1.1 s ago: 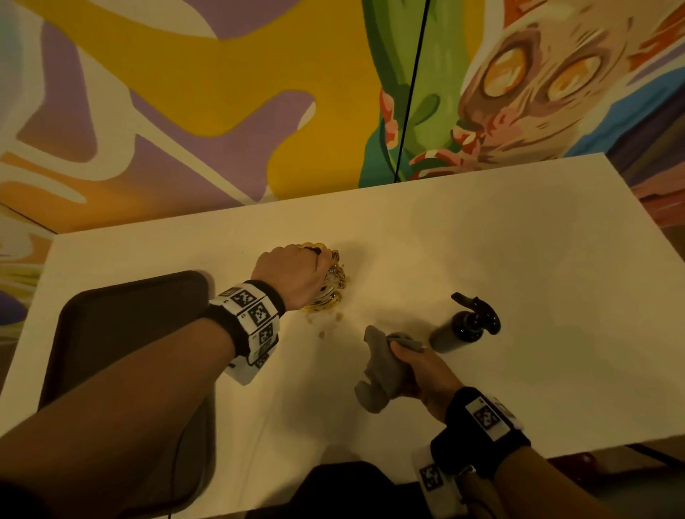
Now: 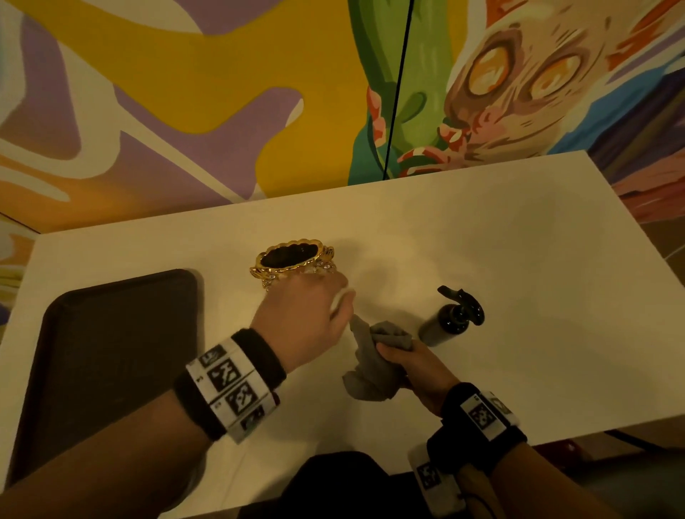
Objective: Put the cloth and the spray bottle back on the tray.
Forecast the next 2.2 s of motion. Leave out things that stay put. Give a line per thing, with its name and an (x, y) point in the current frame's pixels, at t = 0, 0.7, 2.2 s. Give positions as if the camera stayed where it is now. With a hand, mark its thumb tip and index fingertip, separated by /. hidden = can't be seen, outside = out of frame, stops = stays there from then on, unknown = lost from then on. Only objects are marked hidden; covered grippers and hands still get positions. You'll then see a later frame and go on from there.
gray cloth: (376, 361) (323, 356) (100, 407)
black spray bottle: (449, 319) (454, 319) (66, 352)
left hand: (355, 290)/(348, 286) (319, 354)/(321, 345) (107, 437)/(94, 398)
right hand: (377, 343)/(368, 336) (432, 336)/(449, 303) (108, 371)/(96, 320)

